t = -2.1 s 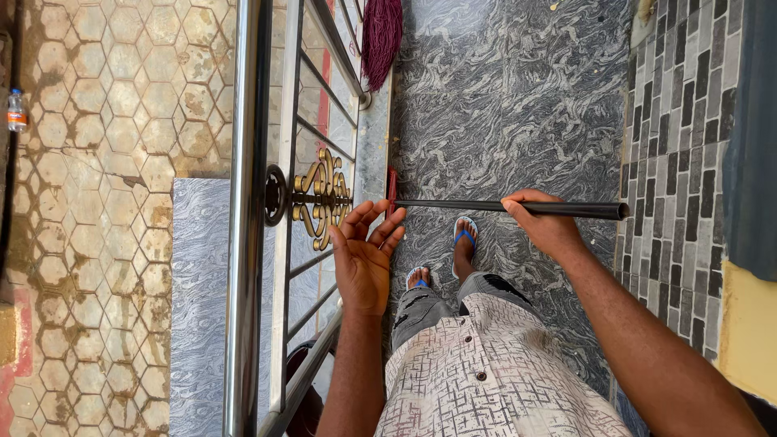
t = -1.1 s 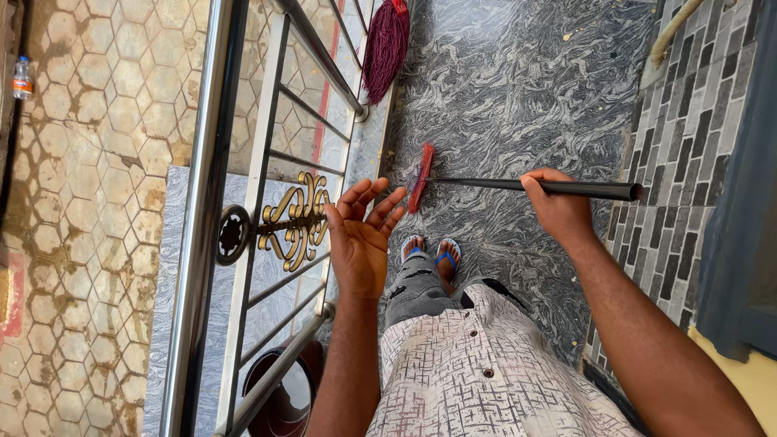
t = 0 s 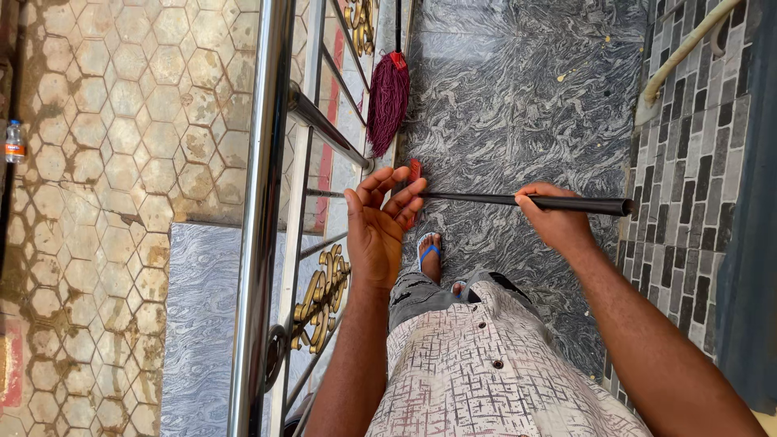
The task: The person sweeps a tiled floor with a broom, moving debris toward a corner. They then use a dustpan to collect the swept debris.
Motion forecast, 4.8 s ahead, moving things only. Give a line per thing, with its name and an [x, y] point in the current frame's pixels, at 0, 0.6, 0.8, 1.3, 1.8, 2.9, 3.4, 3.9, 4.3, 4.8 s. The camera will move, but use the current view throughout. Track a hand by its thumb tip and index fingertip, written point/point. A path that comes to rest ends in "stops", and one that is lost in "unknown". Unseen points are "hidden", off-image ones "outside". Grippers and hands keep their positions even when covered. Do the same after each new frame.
red broom with black handle: [493, 199] [491, 161] [508, 135] [535, 87] [534, 69] outside outside outside outside outside
left hand: [344, 192]/[390, 170] [341, 159]/[384, 140] [351, 137]/[391, 118] [390, 82]/[424, 63] [408, 55]/[442, 36] outside outside outside outside outside
right hand: [520, 202]/[520, 198] [517, 156]/[517, 155] [531, 127]/[531, 128] [564, 75]/[562, 79] [567, 60]/[563, 62] outside outside outside outside outside

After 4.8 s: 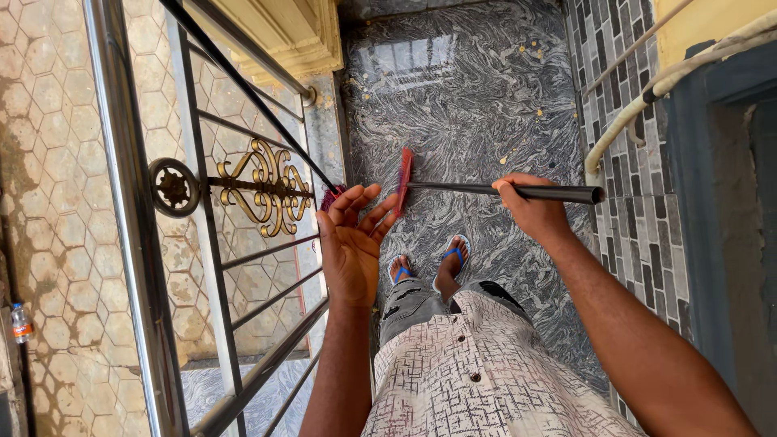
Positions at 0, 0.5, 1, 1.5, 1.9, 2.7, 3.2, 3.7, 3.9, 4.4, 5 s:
red broom with black handle: [474, 188] [483, 212] [536, 162] [512, 188] [581, 206] [573, 230] [592, 207] [662, 207] [646, 205] [663, 237] [677, 288]
left hand: [317, 215]/[359, 190] [343, 210]/[384, 186] [358, 195]/[399, 176] [363, 168]/[406, 157] [381, 129]/[427, 130] [392, 106]/[438, 119] [476, 96]/[517, 113] [547, 99]/[581, 114] [581, 96]/[612, 115] [658, 78]/[684, 112] [712, 59]/[728, 105]
right hand: [502, 184]/[498, 188] [508, 209]/[504, 207] [564, 163]/[562, 164] [540, 192]/[539, 192] [608, 211]/[607, 213] [595, 238]/[595, 239] [613, 227]/[611, 225] [692, 227]/[685, 225] [677, 236]/[671, 234] [688, 273]/[681, 268] [695, 316]/[688, 315]

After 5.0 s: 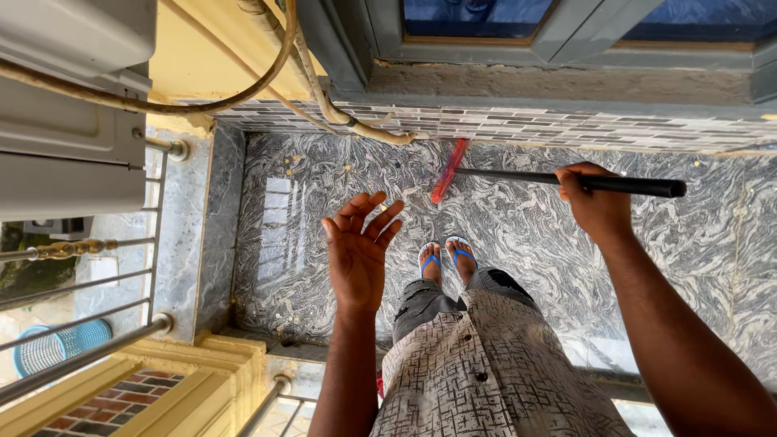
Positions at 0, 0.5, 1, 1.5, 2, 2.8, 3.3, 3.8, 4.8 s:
red broom with black handle: [532, 177] [454, 227] [511, 198] [542, 190] [599, 198] [544, 213] [537, 269] [467, 296] [588, 280]
left hand: [322, 222]/[364, 197] [312, 224]/[356, 203] [328, 213]/[373, 195] [392, 193]/[434, 175] [505, 217]/[544, 196] [439, 309]/[474, 272] [383, 370]/[418, 331] [354, 404]/[388, 359] [493, 317]/[531, 292]
right hand: [562, 175]/[561, 174] [481, 224]/[479, 221] [536, 195]/[534, 194] [573, 193]/[571, 196] [630, 218]/[627, 214] [581, 226]/[573, 220] [569, 269]/[559, 265] [498, 300]/[490, 294] [627, 291]/[618, 283]

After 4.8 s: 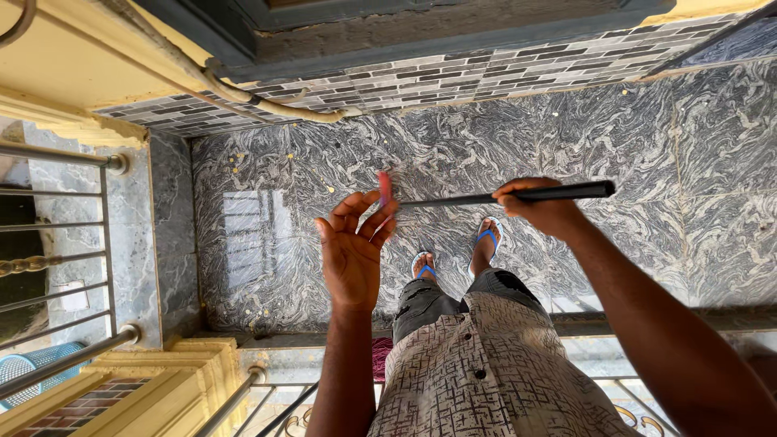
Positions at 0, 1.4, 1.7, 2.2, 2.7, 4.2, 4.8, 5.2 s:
red broom with black handle: [469, 199] [532, 167] [581, 132] [500, 108] [490, 95] [738, 129] [642, 155] [717, 141]
left hand: [316, 222]/[359, 197] [458, 143]/[495, 124] [443, 131]/[481, 112] [371, 92]/[411, 70] [352, 60]/[395, 45] [638, 20]/[671, 26] [678, 62]/[700, 63] [663, 67]/[685, 67]
right hand: [502, 202]/[496, 196] [555, 170]/[552, 166] [597, 136]/[597, 132] [533, 114]/[527, 109] [513, 101]/[512, 99] outside/[775, 136] [677, 168]/[670, 163] [754, 141]/[749, 138]

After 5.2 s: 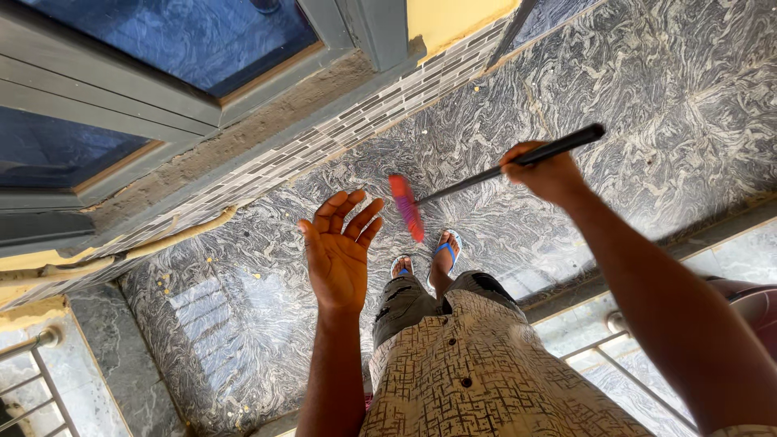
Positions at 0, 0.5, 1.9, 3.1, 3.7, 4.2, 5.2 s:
red broom with black handle: [478, 178] [533, 128] [397, 169] [528, 105] [580, 111] [632, 147] [570, 203]
left hand: [299, 226]/[343, 195] [317, 202]/[359, 174] [278, 128]/[326, 107] [341, 17]/[392, 19] [494, 16]/[535, 21] [560, 47]/[592, 51] [491, 147]/[526, 136]
right hand: [503, 171]/[501, 168] [549, 129]/[549, 125] [411, 172]/[408, 169] [559, 113]/[560, 110] [606, 130]/[600, 129] [665, 164]/[656, 159] [604, 206]/[597, 200]

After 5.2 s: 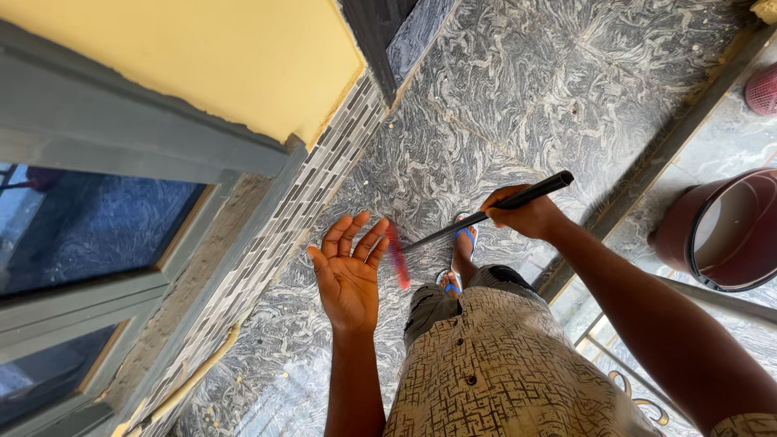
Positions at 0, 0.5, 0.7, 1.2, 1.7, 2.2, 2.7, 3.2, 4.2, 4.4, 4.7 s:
red broom with black handle: [461, 225] [457, 259] [455, 266] [544, 168] [557, 156] [621, 103] [528, 157] [607, 70] [546, 80] [558, 57] [492, 74]
left hand: [311, 253]/[349, 220] [316, 305]/[355, 270] [318, 309]/[358, 273] [373, 260]/[406, 225] [454, 205]/[482, 171] [483, 182]/[508, 150] [458, 160]/[488, 130] [413, 95]/[452, 75] [382, 64]/[422, 50] [383, 55]/[423, 43] [375, 32]/[415, 18]
right hand: [489, 215]/[483, 212] [486, 256]/[480, 251] [484, 262]/[475, 254] [572, 156]/[566, 153] [601, 138]/[593, 134] [656, 91]/[649, 89] [561, 150]/[556, 147] [642, 57]/[637, 58] [575, 72]/[572, 73] [585, 50]/[583, 53] [519, 73]/[512, 69]

